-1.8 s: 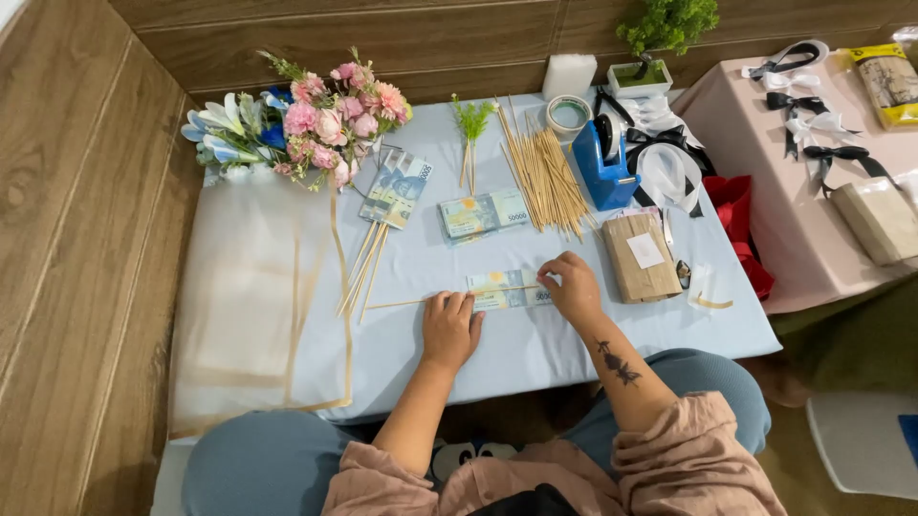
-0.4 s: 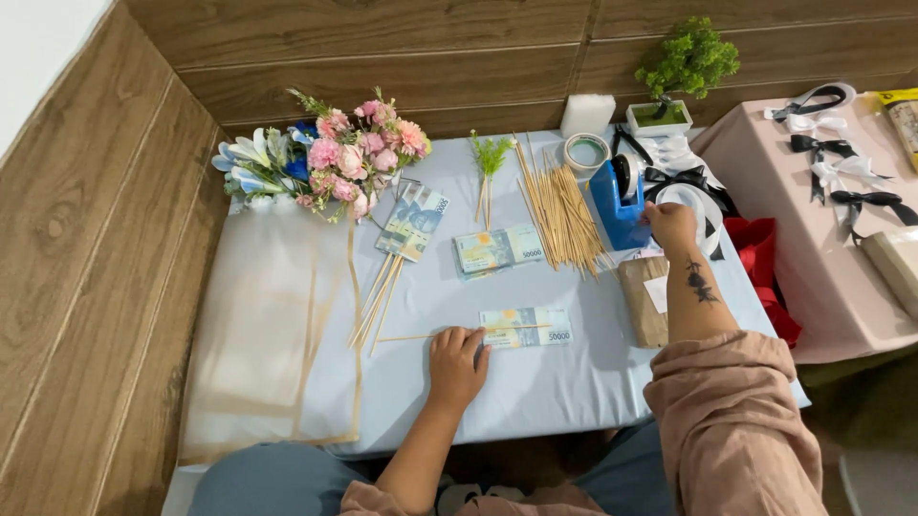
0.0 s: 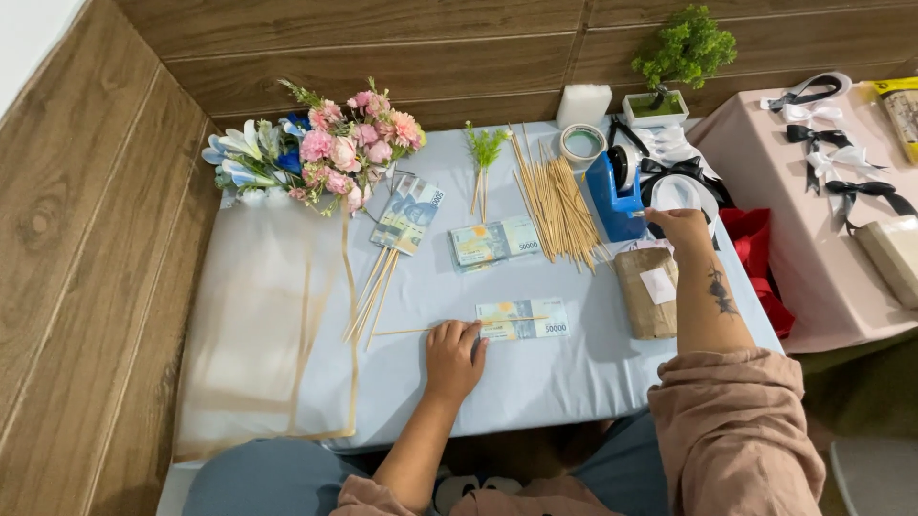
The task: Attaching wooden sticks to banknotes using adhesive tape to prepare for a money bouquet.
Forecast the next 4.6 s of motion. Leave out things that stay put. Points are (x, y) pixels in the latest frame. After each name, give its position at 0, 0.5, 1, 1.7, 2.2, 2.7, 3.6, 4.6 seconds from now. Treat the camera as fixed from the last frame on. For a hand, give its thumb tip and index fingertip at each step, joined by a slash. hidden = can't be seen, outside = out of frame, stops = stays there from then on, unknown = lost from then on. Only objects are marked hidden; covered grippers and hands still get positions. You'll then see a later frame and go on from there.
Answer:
left hand: (486, 339)/(481, 325) (488, 340)/(480, 327) (482, 338)/(481, 327) (481, 342)/(479, 329) (480, 341)/(478, 329) (465, 335)/(470, 317) (455, 341)/(460, 345) (488, 362)/(474, 312)
right hand: (648, 210)/(659, 216) (648, 239)/(648, 238) (534, 293)/(538, 287) (492, 322)/(497, 319) (486, 325)/(490, 323) (565, 304)/(560, 301) (569, 326)/(573, 322) (561, 313)/(560, 295)

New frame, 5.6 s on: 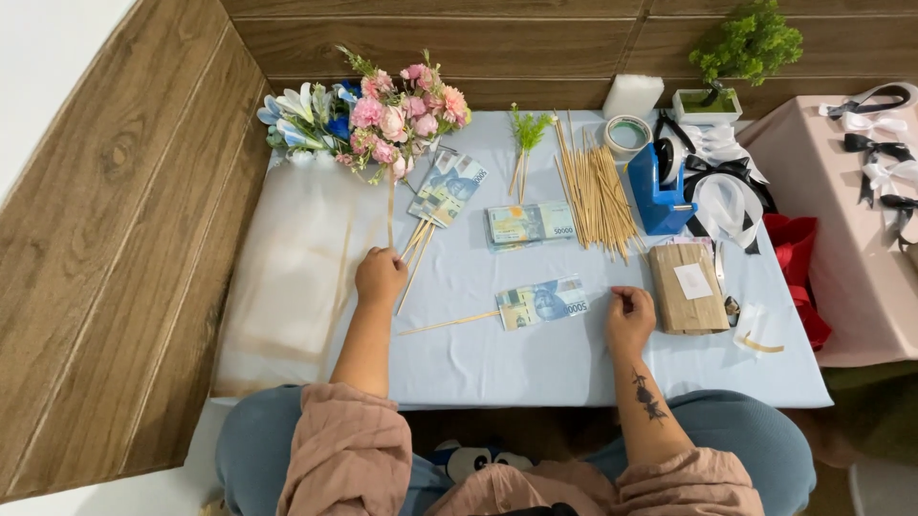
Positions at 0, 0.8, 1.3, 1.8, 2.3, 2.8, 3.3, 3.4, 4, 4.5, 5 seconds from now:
blue banknote with wooden stick: (539, 302) (535, 299) (465, 180) (459, 187) stops
wooden stick: hidden hidden hidden hidden hidden hidden hidden hidden (603, 183) (578, 190) (477, 285)
left hand: (399, 265)/(397, 263) (446, 326)/(447, 321) (418, 274)/(418, 269) (392, 244)/(387, 232) (406, 257)/(404, 246) (448, 288)/(450, 274) (448, 288)/(449, 276) (448, 287)/(449, 275) (447, 287)/(448, 276) (446, 284)/(445, 278) (473, 279)/(471, 275)
right hand: (618, 298)/(613, 294) (621, 299)/(615, 295) (621, 301)/(616, 296) (619, 299)/(615, 294) (617, 298)/(612, 294) (608, 261)/(606, 255) (602, 225)/(602, 227) (603, 223)/(601, 216) (614, 231)/(613, 229) (627, 286)/(629, 280) (564, 323)/(561, 320)

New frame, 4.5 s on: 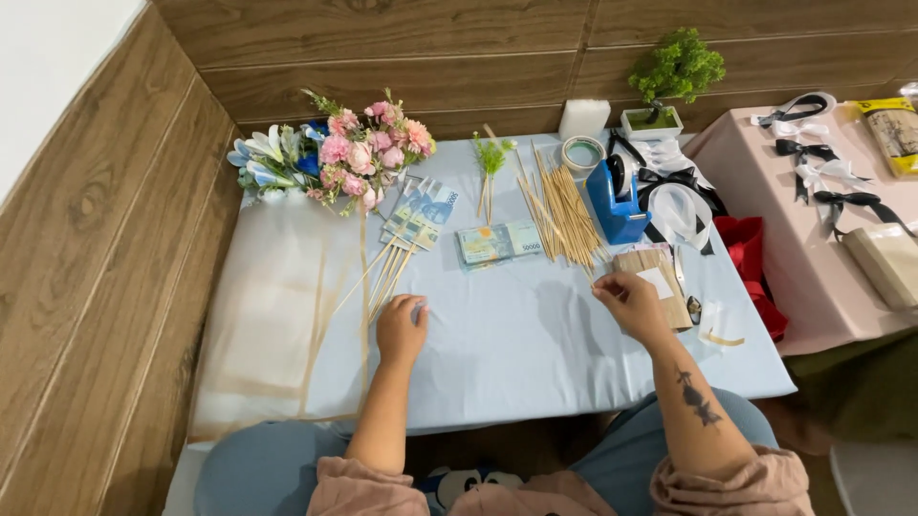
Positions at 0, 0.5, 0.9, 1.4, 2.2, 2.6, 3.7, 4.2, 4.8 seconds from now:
wooden stick: (542, 209) (456, 307) (472, 318) (473, 335) (458, 322) (458, 313) (469, 328) stops
blue banknote: hidden hidden hidden hidden (512, 242) (529, 253) (527, 317) stops
left hand: (426, 309)/(425, 304) (452, 301)/(449, 298) (471, 315)/(483, 326) (470, 336)/(470, 337) (456, 324)/(459, 323) (450, 318)/(453, 316) (473, 332)/(480, 327) (471, 328)/(484, 328) (474, 323)/(483, 326)
right hand: (597, 295)/(598, 289) (542, 336)/(539, 333) (559, 316)/(556, 313) (545, 325)/(545, 321) (546, 250)/(541, 249) (580, 274)/(575, 273) (552, 335)/(554, 312) (569, 319)/(563, 307) (565, 326)/(554, 308)

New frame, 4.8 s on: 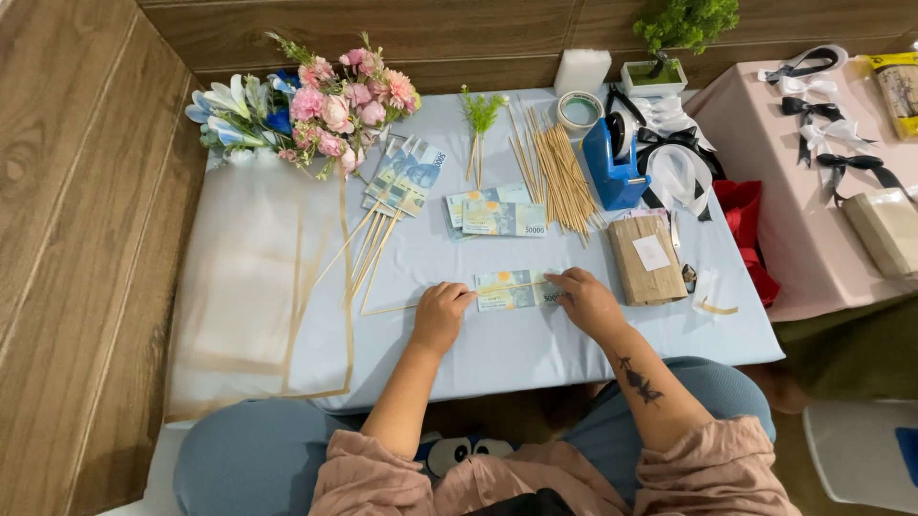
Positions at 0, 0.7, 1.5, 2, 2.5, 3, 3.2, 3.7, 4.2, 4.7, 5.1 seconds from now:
right hand: (561, 298)/(550, 280) (566, 298)/(549, 291) (558, 301)/(546, 292) (558, 300)/(544, 292) (558, 295)/(550, 287) (554, 298)/(543, 294) (553, 298)/(544, 292) (571, 282)/(564, 275) (557, 296)/(547, 291) stops

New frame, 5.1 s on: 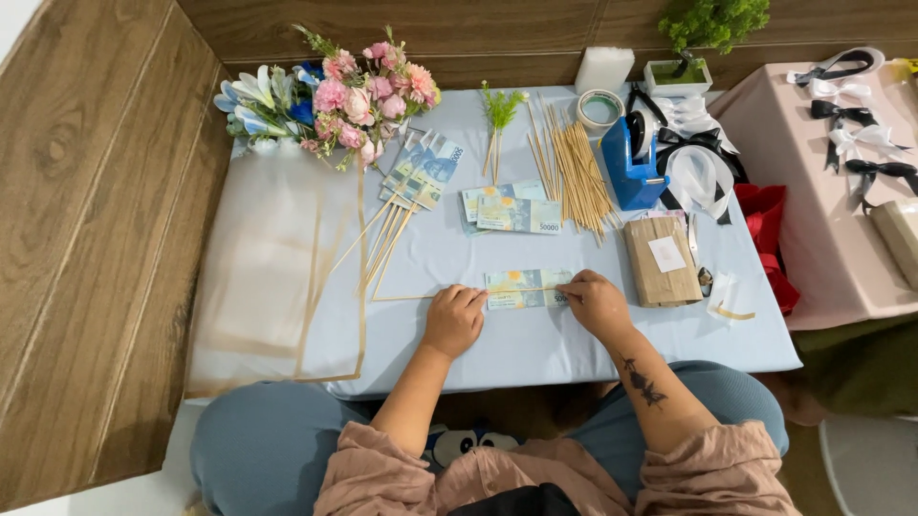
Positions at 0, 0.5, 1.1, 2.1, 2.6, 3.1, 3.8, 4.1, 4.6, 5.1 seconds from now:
right hand: (570, 295)/(560, 289) (571, 293)/(561, 287) (674, 180)/(673, 173) (660, 189)/(666, 198) (664, 180)/(668, 183) (592, 263)/(601, 225) (561, 283)/(571, 271) (558, 283)/(569, 272) (557, 286)/(570, 281) (553, 287)/(555, 284)

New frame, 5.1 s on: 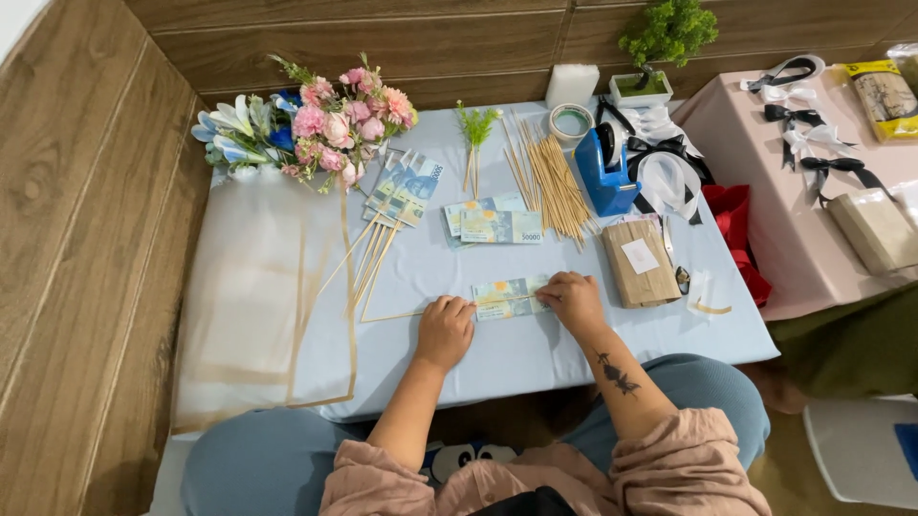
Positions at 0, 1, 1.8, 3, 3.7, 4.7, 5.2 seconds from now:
wooden stick: (453, 308) (454, 307) (455, 306) (457, 309) (453, 307) (457, 308) (454, 328)
left hand: (466, 317)/(475, 308) (464, 315)/(475, 308) (465, 316)/(475, 307) (462, 317)/(470, 309) (465, 316)/(475, 305) (471, 307)/(478, 305) (479, 331)/(488, 320)
right hand: (536, 297)/(538, 295) (619, 172)/(624, 176) (622, 196)/(632, 201) (497, 286)/(506, 282) (483, 304)/(496, 299) (578, 324)/(560, 279) (551, 309)/(536, 305)

